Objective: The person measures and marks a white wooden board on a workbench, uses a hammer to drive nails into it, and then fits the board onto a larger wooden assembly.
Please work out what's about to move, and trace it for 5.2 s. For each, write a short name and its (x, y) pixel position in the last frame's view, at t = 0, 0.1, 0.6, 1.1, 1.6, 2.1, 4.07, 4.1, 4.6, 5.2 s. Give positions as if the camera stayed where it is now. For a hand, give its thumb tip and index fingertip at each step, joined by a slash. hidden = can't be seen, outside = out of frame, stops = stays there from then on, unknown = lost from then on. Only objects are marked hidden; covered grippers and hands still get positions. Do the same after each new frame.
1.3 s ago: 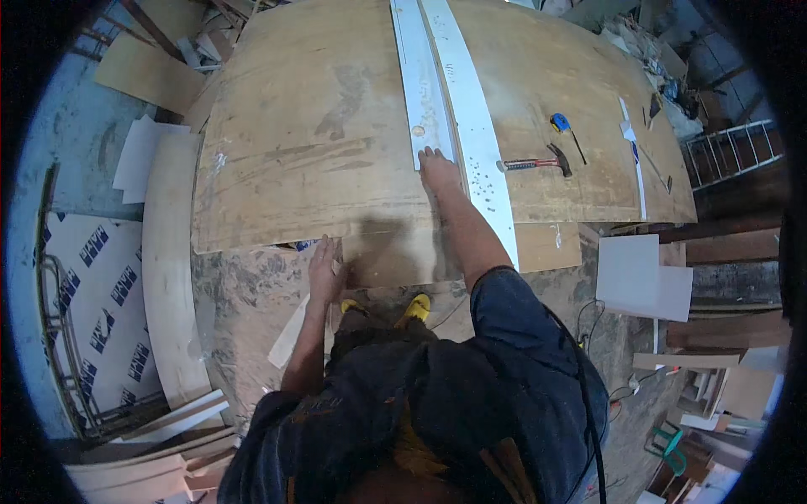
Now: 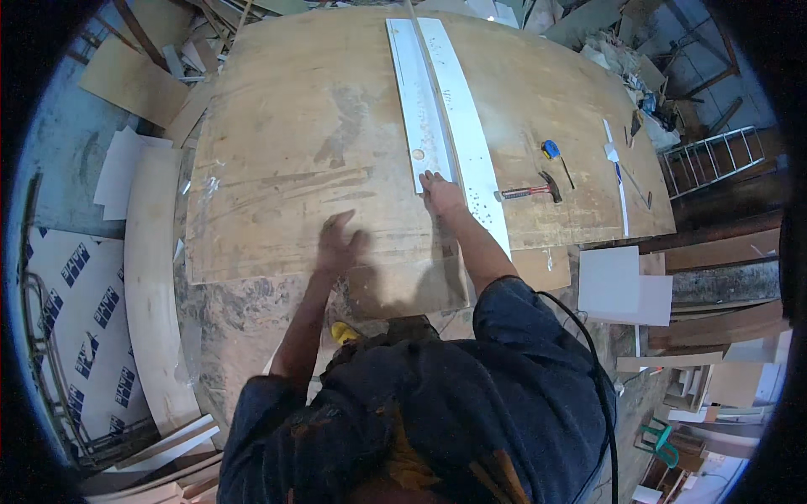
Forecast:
short white board with a round hole: (417, 101) (428, 103) (424, 106) (423, 101) (423, 101) (425, 101) (427, 80) (429, 78) (419, 73) (416, 62)
left hand: (360, 234)/(354, 214) (387, 218)/(381, 197) (403, 230)/(398, 213) (383, 230)/(374, 213) (420, 184)/(409, 164) (428, 193)/(425, 181) (357, 411)/(360, 416) (354, 408)/(357, 413) (310, 392)/(306, 390) (333, 401)/(328, 401)
right hand: (429, 194)/(425, 176) (432, 195)/(427, 177) (432, 198)/(428, 178) (428, 193)/(427, 173) (430, 199)/(428, 181) (436, 205)/(433, 185) (450, 164)/(445, 147) (450, 164)/(446, 147) (444, 146)/(438, 130) (437, 128)/(434, 114)

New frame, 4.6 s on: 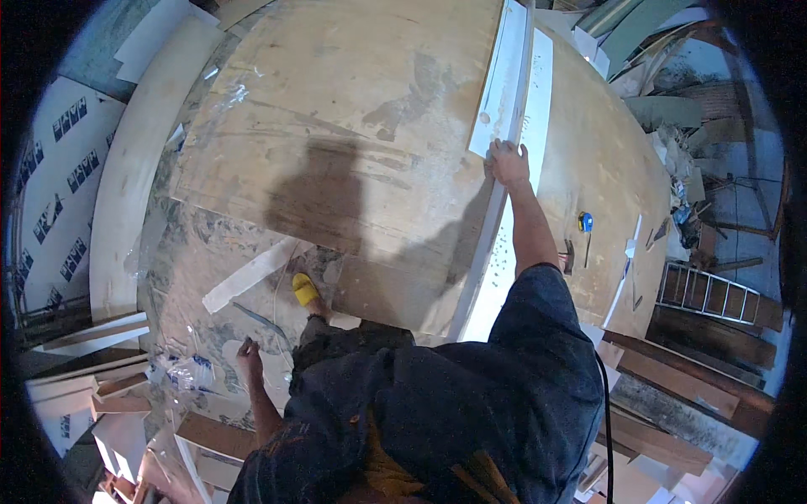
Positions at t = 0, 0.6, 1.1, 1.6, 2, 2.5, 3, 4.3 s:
short white board with a round hole: (503, 76) (506, 63) (507, 55) (510, 47) (511, 42) (505, 22) stops
left hand: (254, 344)/(250, 339) (273, 359)/(268, 356) (273, 359)/(268, 356) (268, 365)/(262, 362) (272, 366)/(268, 364) (279, 376)/(287, 380) (282, 355)/(278, 350) (178, 359)/(178, 353)
right hand: (493, 163)/(495, 144) (495, 141)/(498, 126) (496, 131)/(500, 118) (499, 117)/(501, 109) (504, 110)/(506, 104) (553, 76)/(562, 78) (408, 283)/(401, 273) (350, 223)/(364, 228)

